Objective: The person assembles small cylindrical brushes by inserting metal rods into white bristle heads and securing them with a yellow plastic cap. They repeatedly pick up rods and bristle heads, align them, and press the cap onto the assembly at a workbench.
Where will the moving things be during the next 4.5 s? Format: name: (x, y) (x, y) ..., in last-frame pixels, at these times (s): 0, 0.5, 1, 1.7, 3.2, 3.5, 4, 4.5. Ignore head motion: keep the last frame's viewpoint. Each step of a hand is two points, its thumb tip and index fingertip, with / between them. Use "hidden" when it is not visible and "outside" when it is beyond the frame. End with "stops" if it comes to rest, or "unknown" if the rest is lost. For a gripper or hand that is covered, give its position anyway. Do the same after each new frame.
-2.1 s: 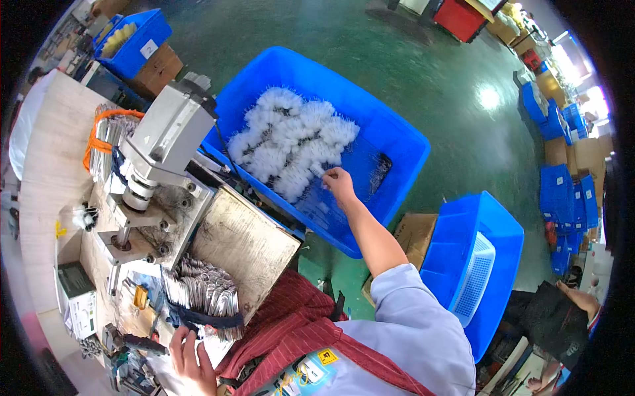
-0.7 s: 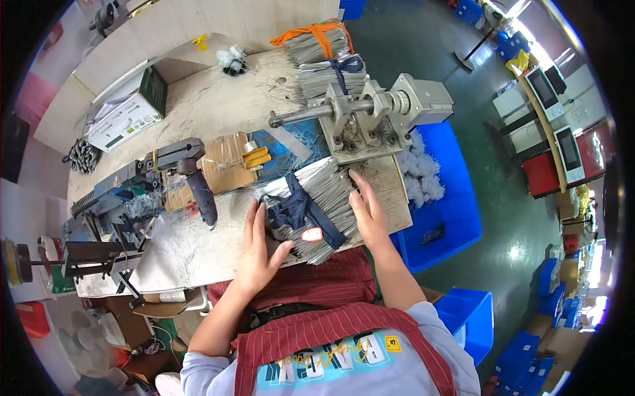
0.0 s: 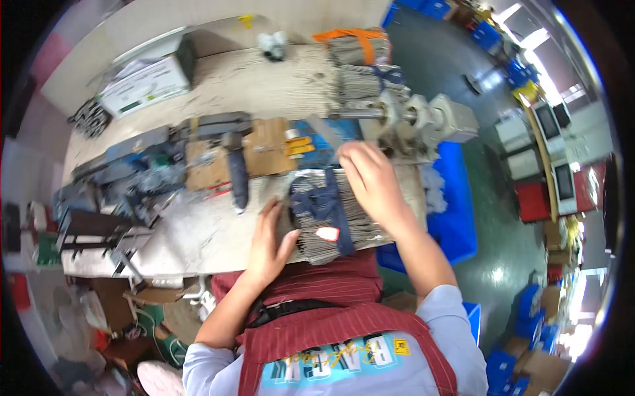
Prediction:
flat metal comb blade: (325, 133) (326, 125) (421, 194) hidden (256, 140) (258, 132) (252, 143) (291, 211)
dark cloth-wrapped clamp lever: (238, 176) (238, 176) (238, 176) (238, 176) (251, 171) (211, 164) (265, 169) (253, 182)
thin wire brush stem: hidden hidden hidden (398, 192) hidden hidden (339, 130) (297, 137)
left hand: (292, 233)/(279, 201) (298, 227)/(286, 207) (287, 230)/(280, 209) (306, 208)/(311, 181) (266, 183)/(251, 178) (222, 186)/(203, 173) (298, 192)/(294, 198) (269, 216)/(242, 187)
right hand: (346, 161)/(344, 154) (334, 131)/(337, 124) (405, 193)/(409, 185) (440, 177)/(444, 170) (273, 135)/(278, 131) (271, 136)/(278, 134) (274, 129)/(272, 123) (300, 201)/(298, 192)

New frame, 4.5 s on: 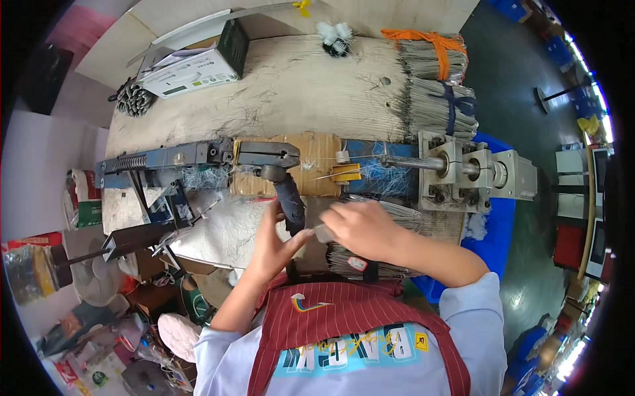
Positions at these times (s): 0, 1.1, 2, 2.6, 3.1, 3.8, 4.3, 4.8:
flat metal comb blade: (324, 233) (301, 149) (306, 224) (351, 169) (356, 189) (359, 158) (362, 131) (339, 141)
yellow U-shaped bristle guide: (346, 173) (346, 173) (346, 173) (341, 172) (352, 200) (384, 172) (348, 133) (338, 159)
thin wire brush stem: (342, 158) (304, 153) (344, 158) stops
white bristle tuft: hidden hidden hidden hidden hidden (347, 155) (329, 156) (328, 159)
left hand: (304, 230)/(281, 199) (306, 201)/(299, 208) (314, 222)/(308, 214) (218, 225)/(228, 230) (208, 215)/(217, 222) (346, 157)/(356, 171) (328, 162)/(343, 172) (325, 166)/(342, 178)
right hand: (334, 227)/(334, 218) (304, 163)/(307, 157) (321, 218)/(327, 210) (365, 173)/(362, 161) (363, 198)/(358, 185) (394, 174)/(398, 152) (368, 136)/(370, 129) (344, 157)/(348, 148)

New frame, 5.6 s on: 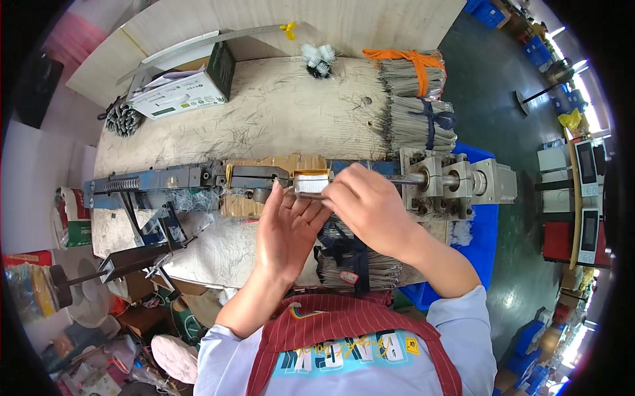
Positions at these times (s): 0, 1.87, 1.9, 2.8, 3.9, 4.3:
flat metal comb blade: (310, 195) hidden hidden hidden (421, 226) (413, 232)
yellow U-shaped bristle guide: (312, 175) (328, 192) stops
dark cloth-wrapped clamp lever: hidden (298, 218) (300, 218) (238, 220) (281, 223) (281, 223)
bristle dispenser metal lever: (167, 282) (146, 289) (149, 287) (166, 281) stops
thin wire brush stem: (322, 179) (322, 179) (322, 179) (334, 156) (299, 142) (299, 142)
white bristle tuft: (313, 184) (334, 172) (334, 172) (321, 154) (285, 131) (285, 131)
left hand: (276, 183)/(313, 179) (155, 296)/(159, 298) (156, 295)/(159, 298) (215, 233)/(218, 228) (327, 257)/(328, 246) (318, 252)/(320, 242)
right hand: (334, 201)/(339, 194) (301, 243)/(307, 227) (295, 243)/(301, 228) (350, 155)/(347, 152) (413, 226)/(417, 229) (405, 232)/(418, 237)

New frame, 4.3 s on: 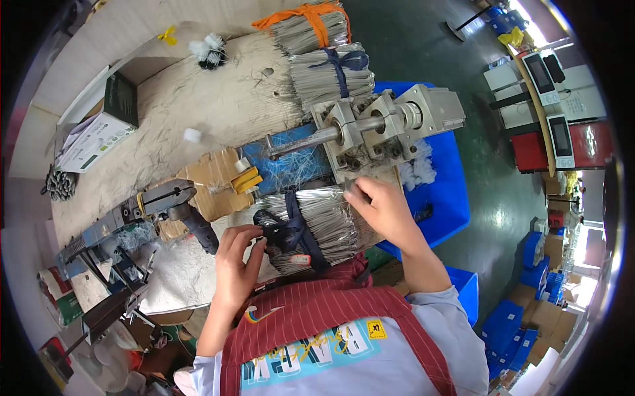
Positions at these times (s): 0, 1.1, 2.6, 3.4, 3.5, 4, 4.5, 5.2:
flat metal comb blade: (355, 191) (281, 128) (197, 180) (227, 232) (244, 180) (265, 183) (309, 150) (248, 152)
yellow U-shaped bristle guide: (246, 180) (246, 180) (246, 180) (246, 180) (249, 184) (261, 198) (284, 158) (230, 160)
dark cloth-wrapped clamp lever: (200, 229) (200, 229) (155, 258) (195, 236) stops
thin wire brush stem: hidden (249, 156) (188, 193) (196, 185) stops
white bristle tuft: hidden hidden hidden hidden hidden hidden (242, 168) (215, 176)
left hand: (261, 245)/(258, 234) (216, 174)/(214, 167) (164, 264)/(170, 249) (240, 243)/(219, 230) (193, 265)/(189, 259) (158, 268)/(168, 267) (253, 170)/(268, 181) (227, 178)/(246, 184)
right hand: (346, 194)/(363, 195) (298, 135)/(298, 124) (211, 183)/(220, 178) (241, 226)/(242, 215) (257, 172)/(247, 161) (271, 193)/(267, 178) (293, 158)/(291, 138) (240, 147)/(240, 143)

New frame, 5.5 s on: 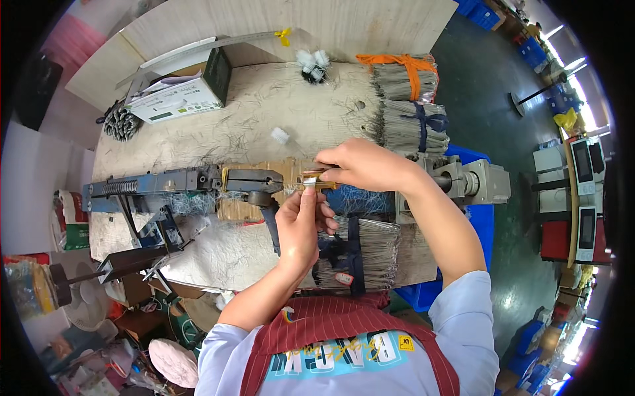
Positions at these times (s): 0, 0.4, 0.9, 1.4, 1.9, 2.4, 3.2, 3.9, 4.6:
flat metal comb blade: (319, 165) (318, 165) (325, 155) (301, 189) (329, 179) (323, 208) (315, 243) (329, 202) hidden
yellow U-shaped bristle guide: (319, 179) (319, 179) (306, 178) (304, 179) (304, 179) (304, 188) (328, 200) stops
dark cloth-wrapped clamp lever: (271, 223) (271, 223) (271, 223) (271, 223) (271, 223) (271, 223) (271, 223) (283, 221) (239, 224)
bristle dispenser metal lever: (165, 283) (165, 283) (165, 283) (165, 283) (165, 283) (165, 283) (147, 291) (164, 282) (164, 282)
white bristle tuft: (310, 181) (311, 181) (308, 185) (304, 181) (305, 183) (305, 181) (305, 181) (306, 182) (279, 133)
left hand: (307, 187)/(322, 199) (309, 187)/(323, 198) (273, 185)/(310, 179) (270, 189)/(307, 184) (272, 189)/(309, 183) (287, 193)/(312, 185) (146, 301)/(154, 302) (321, 261)/(323, 248) (221, 233)/(227, 232)
right hand: (327, 178)/(322, 168) (327, 180)/(327, 172) (339, 158)/(339, 144) (324, 195)/(329, 190) (344, 192)/(341, 173) (340, 206)/(325, 177) (307, 251)/(315, 232) (346, 190)/(343, 181) (297, 144)/(295, 139)

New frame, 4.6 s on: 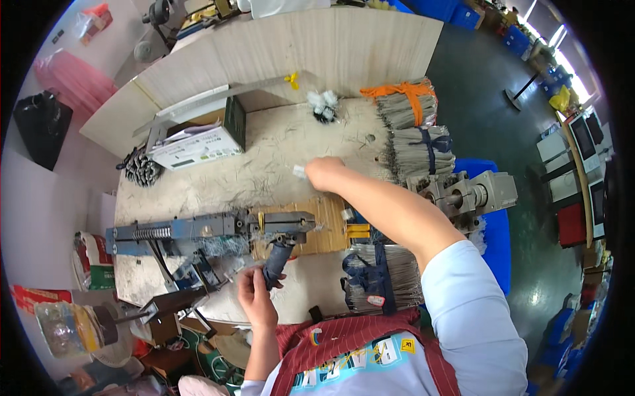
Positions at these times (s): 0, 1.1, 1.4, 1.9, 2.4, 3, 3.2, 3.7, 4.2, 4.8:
flat metal comb blade: hidden (426, 254) (419, 266) (413, 221) (363, 218) (309, 215) (304, 219) (300, 224) (335, 233) (370, 241)
yellow U-shaped bristle guide: (358, 231) (358, 231) (358, 231) (358, 231) hidden hidden hidden hidden hidden (366, 250)
dark cloth-wrapped clamp lever: (277, 261) (316, 260) (316, 260) (316, 260) (316, 260) (310, 259) (288, 257) (316, 259) (310, 260) (310, 260)
thin wire brush stem: hidden hidden (417, 271) (405, 228) (342, 222) (321, 222) (317, 224) (331, 221) (347, 218) (347, 218)
white bristle tuft: (300, 172) (315, 180) stops
left hand: (256, 271)/(261, 270) (274, 273)/(267, 259) (271, 275)/(270, 265) (365, 241)/(368, 231) (322, 232)/(318, 233) (317, 252)/(310, 247) (303, 256)/(286, 248) (340, 266)/(337, 281) (323, 283)/(300, 263) (231, 279)/(239, 280)
right hand: (317, 181)/(315, 177) (421, 264)/(430, 260) (419, 274)/(424, 268) (428, 228)/(430, 219) (349, 229)/(352, 221) (321, 223)/(329, 220) (320, 225)/(326, 221) (323, 217)/(322, 214) (344, 253)/(342, 245) (372, 250)/(373, 237)

